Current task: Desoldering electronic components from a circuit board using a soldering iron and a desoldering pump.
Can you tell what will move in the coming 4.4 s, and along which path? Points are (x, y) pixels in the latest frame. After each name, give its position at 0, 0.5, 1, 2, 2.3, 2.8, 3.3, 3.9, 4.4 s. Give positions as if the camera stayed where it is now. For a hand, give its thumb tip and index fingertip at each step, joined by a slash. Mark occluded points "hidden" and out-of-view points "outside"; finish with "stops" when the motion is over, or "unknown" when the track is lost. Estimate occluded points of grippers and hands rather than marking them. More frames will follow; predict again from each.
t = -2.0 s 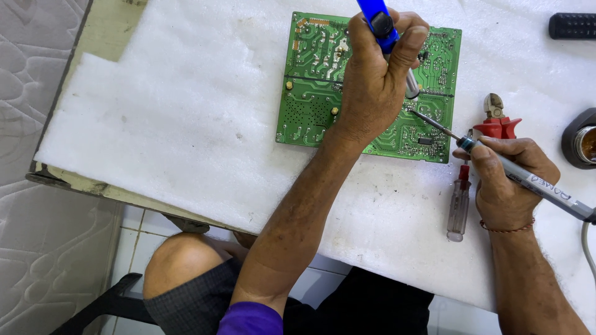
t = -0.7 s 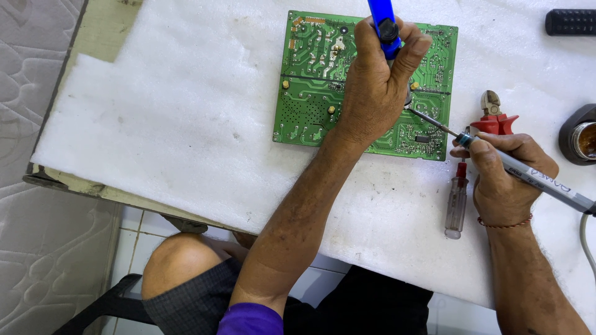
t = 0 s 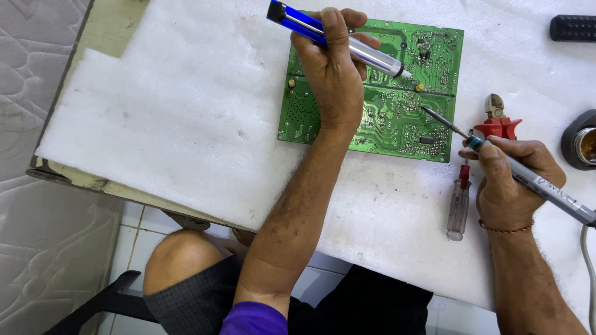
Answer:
grey soldering iron: (514, 168) (511, 170) (504, 168) (477, 183) (469, 188) (501, 174) (505, 170) (485, 179) (498, 175)
blue and silver desoldering pump: (343, 43) (359, 43) (365, 45) (367, 47) (369, 46) (374, 41) stops
left hand: (331, 19)/(333, 19) (371, 26)/(362, 22) (378, 27)/(368, 25) (383, 27)/(371, 26) (385, 29)/(372, 25) (384, 28)/(374, 16) (388, 29)/(376, 17) stops
right hand: (487, 144)/(492, 142) (480, 147)/(486, 144) (473, 145)/(478, 144) (451, 161)/(466, 157) (442, 162)/(458, 166) (469, 148)/(476, 150) (472, 146)/(477, 148) (453, 159)/(471, 151) (465, 152)/(475, 150)

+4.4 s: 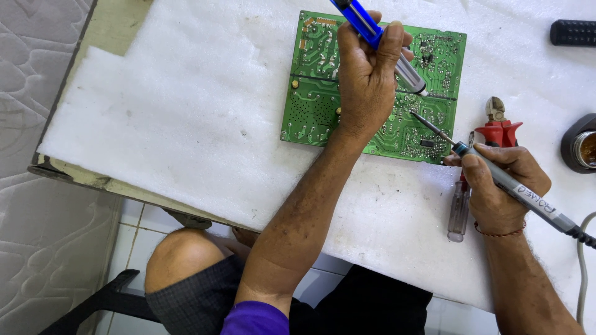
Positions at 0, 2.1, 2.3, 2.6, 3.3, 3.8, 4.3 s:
grey soldering iron: (500, 177) (506, 178) (504, 173) (505, 177) stops
right hand: (467, 154)/(477, 152) (472, 152)/(478, 154) (471, 152)/(478, 155) (473, 151)/(479, 156) (475, 149)/(483, 155) stops

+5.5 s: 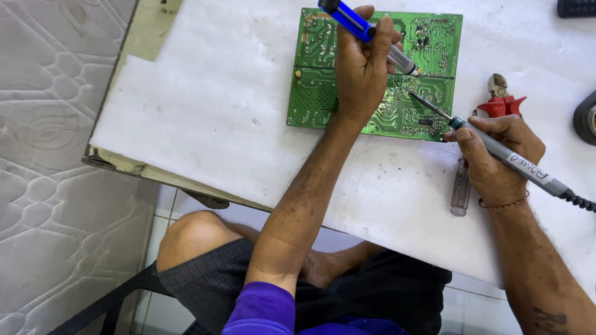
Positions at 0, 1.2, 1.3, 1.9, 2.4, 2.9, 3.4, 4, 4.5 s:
grey soldering iron: (495, 149) (466, 170) (460, 174) (470, 167) (478, 164) (456, 173) (492, 153) (491, 152) (499, 144)
blue and silver desoldering pump: (370, 36) (359, 48) stops
left hand: (384, 28)/(375, 13) (370, 40)/(362, 26) (370, 40)/(362, 26) (372, 41)/(364, 26) (373, 40)/(364, 28) (373, 41)/(364, 29) (374, 40)/(365, 27) (371, 40)/(365, 28) (362, 39)/(365, 29)
right hand: (459, 127)/(472, 128) (436, 144)/(452, 143) (430, 146)/(445, 144) (438, 142)/(457, 141) (445, 141)/(464, 137) (427, 144)/(444, 148) (458, 129)/(470, 132) (457, 129)/(470, 130) (462, 124)/(471, 128)

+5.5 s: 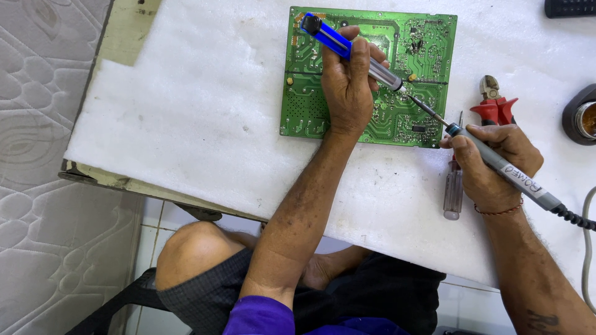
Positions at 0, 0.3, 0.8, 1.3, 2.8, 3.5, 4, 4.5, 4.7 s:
grey soldering iron: (492, 159) (484, 162) (487, 160) (493, 153) (499, 154) (496, 150) (497, 147) stops
blue and silver desoldering pump: (356, 56) (356, 55) (356, 55) (356, 55) (347, 51) (377, 35) (376, 38) (380, 42) (383, 44)
left hand: (357, 45)/(360, 34) (359, 45)/(362, 33) (359, 46)/(361, 34) (360, 46)/(362, 32) outside/(358, 29) (373, 14)/(394, 15) (386, 11)/(385, 10) (395, 24)/(388, 15) (399, 26)/(391, 18)

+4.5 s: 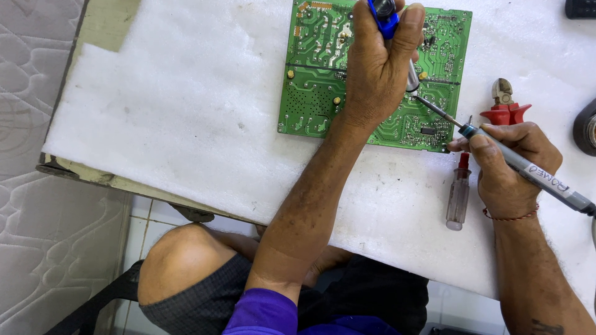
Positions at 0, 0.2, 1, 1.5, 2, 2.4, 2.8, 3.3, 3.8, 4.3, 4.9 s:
grey soldering iron: (509, 156) (509, 156) (518, 151) (521, 147) (520, 147) (519, 149) (525, 153) (517, 154) (503, 165) (479, 176) (489, 171)
blue and silver desoldering pump: (394, 39) (396, 42) (397, 41) (398, 42) (373, 35) (373, 38) (378, 41) (383, 41) (381, 43) (378, 44) (376, 44)
left hand: (412, 20)/(404, 9) (417, 23)/(406, 13) (419, 26)/(405, 15) (422, 27)/(405, 17) (380, 13)/outside (379, 11)/(378, 4) (389, 13)/(385, 8) (395, 19)/(389, 10) (393, 21)/(385, 14) (389, 20)/(380, 14) (386, 21)/(379, 15)
right hand: (476, 133)/(483, 135) (476, 132)/(484, 136) (477, 128)/(483, 128) (480, 127)/(487, 128) (480, 126)/(488, 129) (481, 127)/(487, 128) (490, 131)/(499, 134) (479, 130)/(486, 133) (470, 139)/(486, 143) (449, 147)/(467, 145) (458, 147)/(476, 146)

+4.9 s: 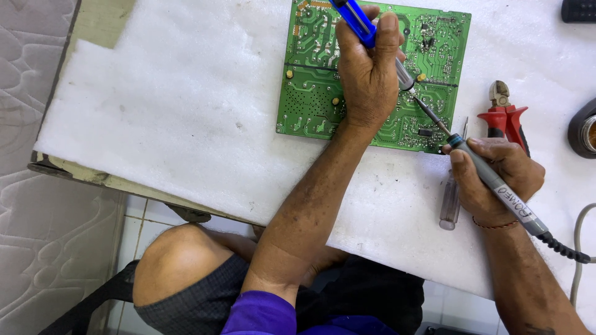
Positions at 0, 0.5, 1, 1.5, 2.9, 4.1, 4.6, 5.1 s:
grey soldering iron: (487, 174) (484, 176) (479, 181) (486, 177) (504, 174) (469, 194) (461, 196) (509, 172)
blue and silver desoldering pump: (376, 46) (372, 45) (371, 46) (364, 47) (369, 50) stops
left hand: (387, 23)/(380, 17) (385, 23)/(377, 18) (382, 24)/(376, 16) (374, 28)/(366, 21) stops
right hand: (457, 150)/(475, 148) (455, 152)/(473, 147) (453, 154)/(469, 152) (455, 156)/(475, 149) (471, 144)/(483, 147) (442, 162)/(459, 160) (433, 164)/(451, 161) (476, 142)/(482, 144)

